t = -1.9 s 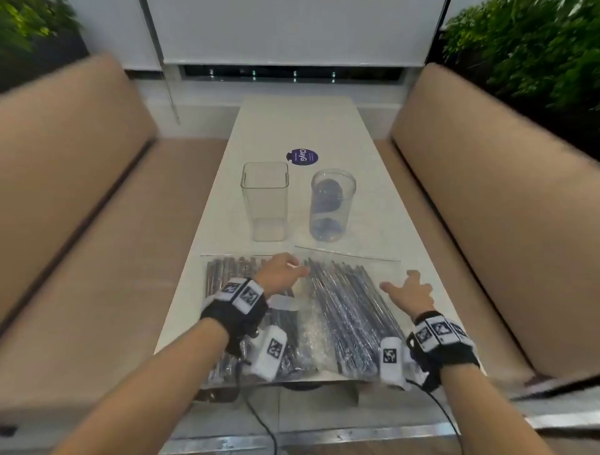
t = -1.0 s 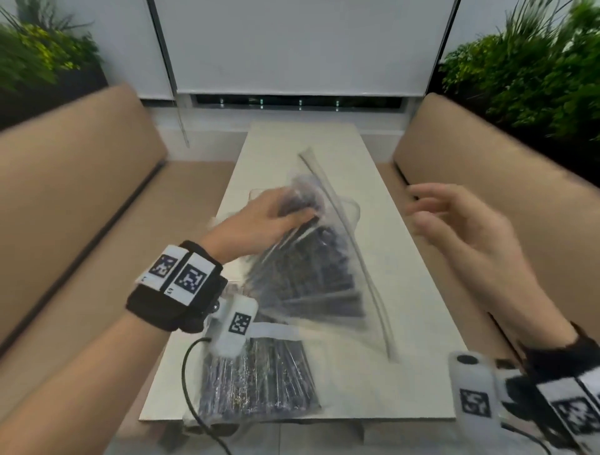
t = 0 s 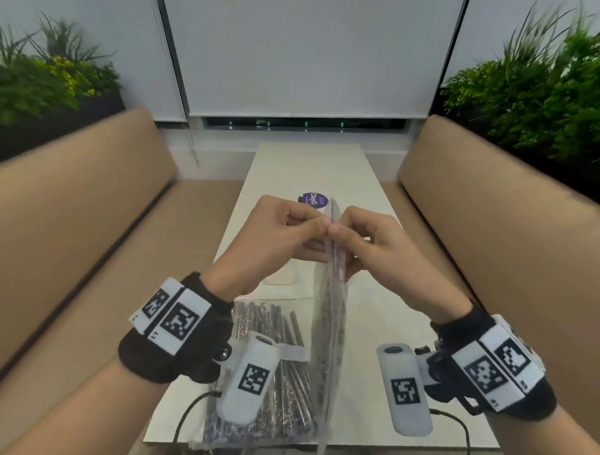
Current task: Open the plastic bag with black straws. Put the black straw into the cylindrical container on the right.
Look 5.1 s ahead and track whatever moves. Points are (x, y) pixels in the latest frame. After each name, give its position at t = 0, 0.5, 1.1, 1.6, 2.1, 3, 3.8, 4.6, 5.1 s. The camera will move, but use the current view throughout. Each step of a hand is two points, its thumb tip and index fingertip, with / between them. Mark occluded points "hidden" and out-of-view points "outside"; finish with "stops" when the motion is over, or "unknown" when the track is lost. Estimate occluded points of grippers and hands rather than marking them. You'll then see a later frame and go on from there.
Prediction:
clear zip bag for black straws: (329, 314) (323, 317) (329, 286) (336, 292) (334, 318) (388, 298) (394, 293) (389, 317) (371, 323)
left hand: (327, 223)/(335, 233) (307, 238)/(318, 235) (281, 295)/(307, 216) (306, 323)/(299, 210) (320, 354)/(337, 266) (358, 324)/(359, 261) (426, 322)/(403, 268) (382, 319)/(351, 294) (381, 324)/(361, 277)
right hand: (330, 223)/(343, 248) (349, 234)/(364, 242) (385, 275)/(371, 260) (381, 294)/(375, 295) (373, 290)/(372, 294) (432, 284)/(424, 308) (410, 321)/(395, 263) (393, 330)/(387, 298) (384, 321)/(378, 283)

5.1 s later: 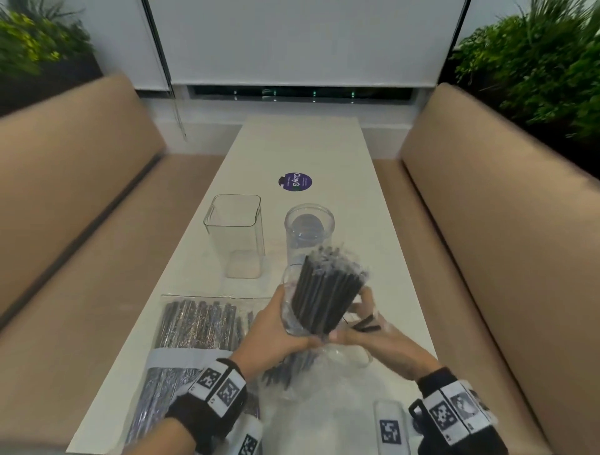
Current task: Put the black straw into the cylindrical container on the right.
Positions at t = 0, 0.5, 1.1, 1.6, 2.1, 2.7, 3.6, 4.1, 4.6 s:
clear zip bag for black straws: (317, 338) (308, 321) (297, 298) (288, 312) (291, 309) (293, 320) (290, 318) (291, 325) (296, 322)
bunch of black straws: hidden (335, 260) (365, 131) (306, 199) (309, 205) (309, 205) hidden hidden hidden
bunch of black straws: hidden hidden hidden hidden hidden (318, 262) (323, 153) (306, 194) (308, 213)
left hand: (329, 340)/(311, 283) (315, 308)/(275, 261) (300, 292)/(253, 245) (284, 296)/(235, 260) (285, 296)/(239, 261) (295, 302)/(248, 262) (288, 309)/(258, 266) (298, 309)/(256, 264) (294, 312)/(272, 267)
right hand: (328, 338)/(334, 288) (343, 227)/(341, 236) (392, 24)/(387, 47) (291, 167)/(302, 166) (330, 208)/(333, 203) (306, 240)/(310, 232) (314, 103)/(319, 105) (289, 182)/(298, 177) (322, 155)/(341, 137)

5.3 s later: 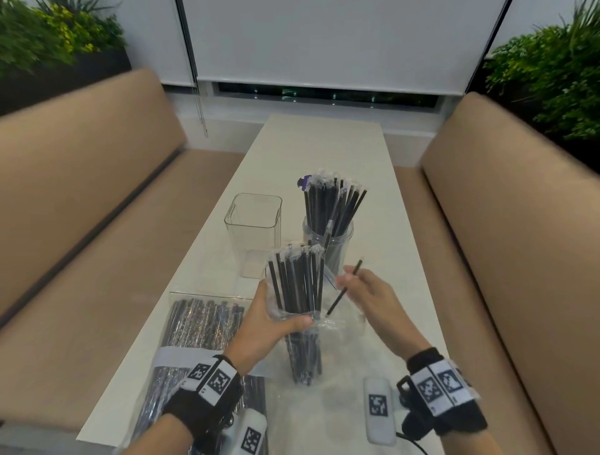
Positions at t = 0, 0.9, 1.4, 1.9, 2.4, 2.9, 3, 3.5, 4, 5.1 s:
clear zip bag for black straws: (309, 333) (355, 337) (358, 353) stops
bunch of black straws: (299, 302) (433, 254) (480, 131) hidden hidden hidden hidden (332, 214) stops
left hand: (316, 320)/(282, 271) (357, 338)/(340, 291) (332, 321)/(313, 306) unknown
right hand: (342, 276)/(339, 271) (432, 214)/(434, 220) (474, 87)/(482, 96) unknown

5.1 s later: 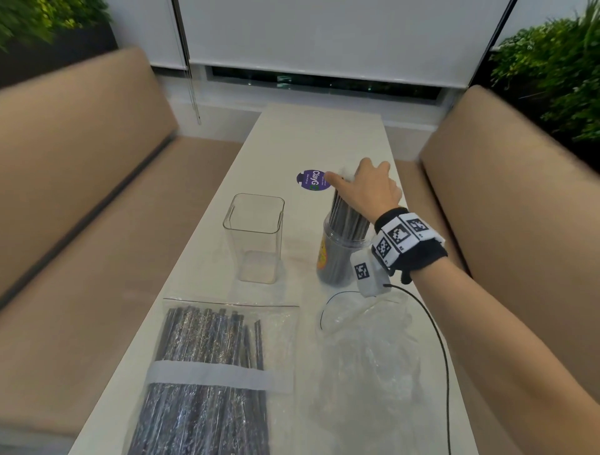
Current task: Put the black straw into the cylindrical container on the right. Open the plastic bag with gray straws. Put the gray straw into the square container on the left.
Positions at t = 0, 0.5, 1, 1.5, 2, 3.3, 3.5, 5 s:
white-striped zip bag of gray straws: (209, 378) (209, 378) (209, 378) (192, 389) (92, 339) (118, 375) (145, 312) (159, 355)

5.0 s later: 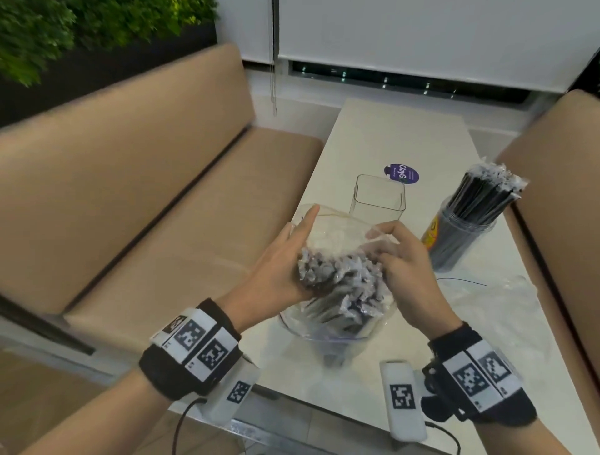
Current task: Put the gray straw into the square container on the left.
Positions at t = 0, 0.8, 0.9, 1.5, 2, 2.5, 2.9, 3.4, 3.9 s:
white-striped zip bag of gray straws: (339, 291) (329, 302) (324, 307) (333, 286) (345, 301) (344, 310) (337, 284) (335, 259) (337, 256)
bunch of gray straws: hidden hidden hidden hidden hidden hidden (442, 210) (515, 64) (491, 73)
left hand: (329, 289)/(313, 203) (286, 286)/(276, 263) (287, 296)/(270, 243) (316, 283)/(306, 244) (327, 298)/(306, 249) (363, 321)/(351, 291) (352, 291)/(337, 259) (337, 265)/(334, 238) (340, 257)/(337, 233)
right hand: (379, 262)/(369, 239) (366, 245)/(338, 264) (360, 250)/(331, 268) (384, 274)/(367, 255) (363, 302)/(366, 267) (370, 300)/(380, 244) (399, 196)/(407, 202) (470, 71)/(483, 82) (476, 50)/(480, 60)

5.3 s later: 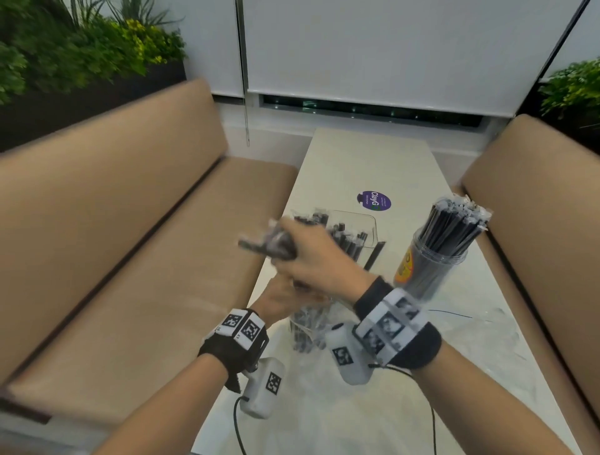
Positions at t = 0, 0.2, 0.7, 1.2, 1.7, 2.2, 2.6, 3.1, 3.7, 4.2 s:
white-striped zip bag of gray straws: (314, 310) (303, 299) (285, 307) (296, 307) (300, 316) (301, 317) (296, 318) (295, 323) (295, 320) (304, 316)
bunch of gray straws: (295, 251) (387, 133) (344, 204) (350, 238) stops
bunch of gray straws: hidden hidden hidden hidden (344, 276) (402, 193) (367, 183) (349, 221) (363, 233) (363, 233)
left hand: (322, 298)/(313, 277) (308, 304)/(304, 280) (283, 312)/(271, 287) (295, 309)/(280, 280) (303, 323)/(295, 291) (303, 324)/(299, 293) (298, 327)/(292, 295) (297, 328)/(287, 295) (297, 325)/(284, 295) (305, 322)/(306, 288)
right hand: (276, 263)/(275, 248) (368, 86)/(381, 78) (328, 177)/(350, 162) (377, 182)/(392, 169) (340, 241)/(347, 235) (434, 113)/(445, 115) (363, 138)/(376, 129) (336, 204)/(348, 196) (367, 183)/(385, 154) (306, 284)/(332, 245)

